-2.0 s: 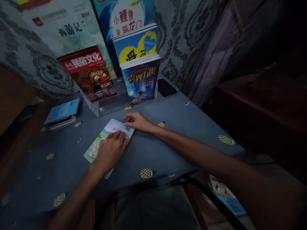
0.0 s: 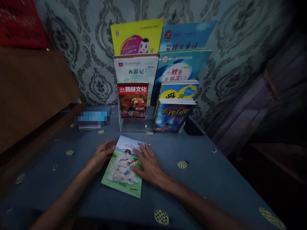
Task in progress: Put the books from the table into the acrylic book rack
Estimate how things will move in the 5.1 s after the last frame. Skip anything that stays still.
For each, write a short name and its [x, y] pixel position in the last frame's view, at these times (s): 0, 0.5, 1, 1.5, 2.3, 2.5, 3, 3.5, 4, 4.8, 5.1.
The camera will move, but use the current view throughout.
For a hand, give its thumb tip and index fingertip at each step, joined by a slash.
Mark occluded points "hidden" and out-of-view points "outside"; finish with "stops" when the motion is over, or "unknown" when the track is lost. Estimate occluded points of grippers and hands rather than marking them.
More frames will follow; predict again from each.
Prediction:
book with boy playing guitar on cover: [126, 165] [131, 155] [129, 146] [131, 147] [128, 129] [128, 109] [130, 96] [135, 92] [134, 96] [133, 103] [133, 103]
left hand: [118, 148]/[117, 143] [123, 143]/[125, 136] [120, 143]/[123, 141] [121, 149]/[122, 143] [116, 134]/[118, 129] [117, 115]/[115, 112] [116, 100]/[115, 101] [119, 96]/[119, 96] [120, 98]/[120, 98] [120, 103]/[123, 101] [120, 103]/[122, 100]
right hand: [131, 169]/[132, 151] [142, 145]/[136, 138] [141, 150]/[134, 144] [141, 154]/[136, 149] [141, 133]/[140, 133] [143, 114]/[141, 113] [146, 100]/[142, 98] [150, 97]/[147, 95] [148, 100]/[145, 98] [146, 106]/[144, 106] [147, 106]/[145, 102]

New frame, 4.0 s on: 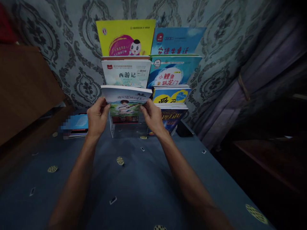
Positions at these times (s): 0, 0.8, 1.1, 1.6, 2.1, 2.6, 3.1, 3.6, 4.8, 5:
book with boy playing guitar on cover: [126, 102] [125, 108] [125, 108] [125, 107] [125, 107] [126, 107] stops
left hand: [110, 104]/[110, 104] [110, 109]/[113, 107] [111, 109]/[112, 105] [111, 107]/[111, 106] [110, 104]/[112, 105] [111, 103]/[111, 102] [110, 103]/[111, 105] [110, 102]/[110, 105] [124, 100]/[129, 87] [124, 100]/[129, 87]
right hand: [141, 106]/[138, 104] [138, 111]/[136, 111] [139, 111]/[138, 107] [140, 111]/[136, 106] [141, 110]/[138, 108] [142, 109]/[138, 107] [143, 110]/[138, 107] [140, 109]/[137, 107] [140, 110]/[137, 107] [140, 108]/[139, 99]

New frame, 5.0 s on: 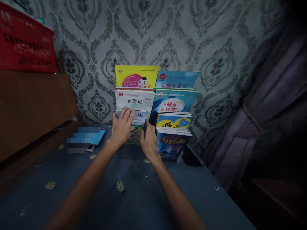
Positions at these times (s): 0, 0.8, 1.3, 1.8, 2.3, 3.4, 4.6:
blue book with girl on cover: [87, 137] [87, 137] [87, 137] [88, 137] [87, 136] [100, 198] [105, 196]
left hand: [130, 121]/[136, 111] [104, 126]/[108, 115] [100, 138]/[104, 132] [97, 147]/[90, 139] [92, 146]/[92, 141] [115, 216]/[117, 201] [88, 179]/[91, 172]
right hand: [144, 130]/[144, 121] [136, 126]/[137, 112] [136, 127]/[136, 112] [134, 130]/[133, 116] [134, 137]/[130, 123] [114, 190]/[108, 184] [115, 202]/[118, 182]

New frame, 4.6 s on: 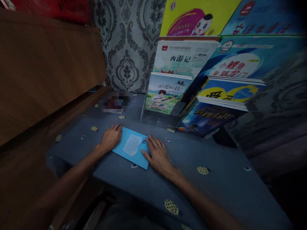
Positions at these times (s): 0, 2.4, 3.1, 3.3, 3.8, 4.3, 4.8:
blue book with girl on cover: [131, 146] [148, 140] [155, 150] [157, 155] [157, 158] [157, 153] [160, 151]
left hand: [121, 131]/[122, 127] [131, 147]/[133, 140] [144, 138]/[142, 137] [139, 139]/[138, 139] [138, 139]/[145, 135] [138, 137]/[144, 136] [171, 162]/[176, 158]
right hand: [142, 150]/[144, 139] [166, 133]/[169, 145] [162, 141]/[160, 143] [161, 147]/[163, 144] [141, 144]/[143, 131] [163, 144]/[162, 134] [170, 138]/[163, 133]

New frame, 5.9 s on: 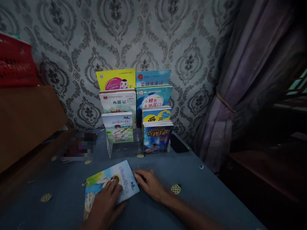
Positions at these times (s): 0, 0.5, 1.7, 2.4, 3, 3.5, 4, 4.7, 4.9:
left hand: [122, 199]/[122, 191] [133, 192]/[131, 182] [133, 190]/[131, 188] [101, 214]/[104, 192] [104, 223]/[105, 197] [99, 222]/[100, 193] [92, 208]/[95, 193] [94, 206]/[92, 192] [96, 203]/[93, 189]
right hand: [134, 174]/[131, 180] [135, 170]/[135, 178] [134, 177]/[134, 187] [131, 197]/[129, 191] [133, 182]/[131, 179] [132, 181]/[128, 182] [133, 181]/[129, 182] [126, 169]/[121, 171] [125, 166]/[120, 169]

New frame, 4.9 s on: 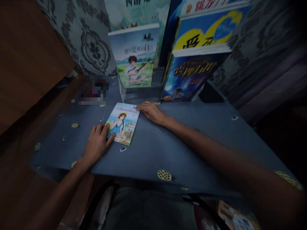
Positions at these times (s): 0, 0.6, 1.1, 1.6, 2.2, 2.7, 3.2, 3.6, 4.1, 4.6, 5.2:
blue book with girl on cover: [122, 123] [122, 123] [124, 123] [124, 123] [124, 123] [121, 120] [142, 126] [129, 138] [128, 131] stops
left hand: [114, 133]/[110, 125] [123, 144]/[126, 136] [121, 142]/[125, 137] [123, 146]/[126, 139] [115, 115]/[111, 112] [122, 113]/[118, 112] [119, 127]/[125, 125] [114, 145]/[122, 143] [130, 143]/[131, 135] [143, 146]/[140, 141] [143, 145]/[141, 143]
right hand: [140, 110]/[135, 113] [138, 126]/[129, 128] [135, 129]/[127, 131] [131, 148]/[126, 150] [127, 155]/[131, 155] [128, 156]/[132, 156] unknown

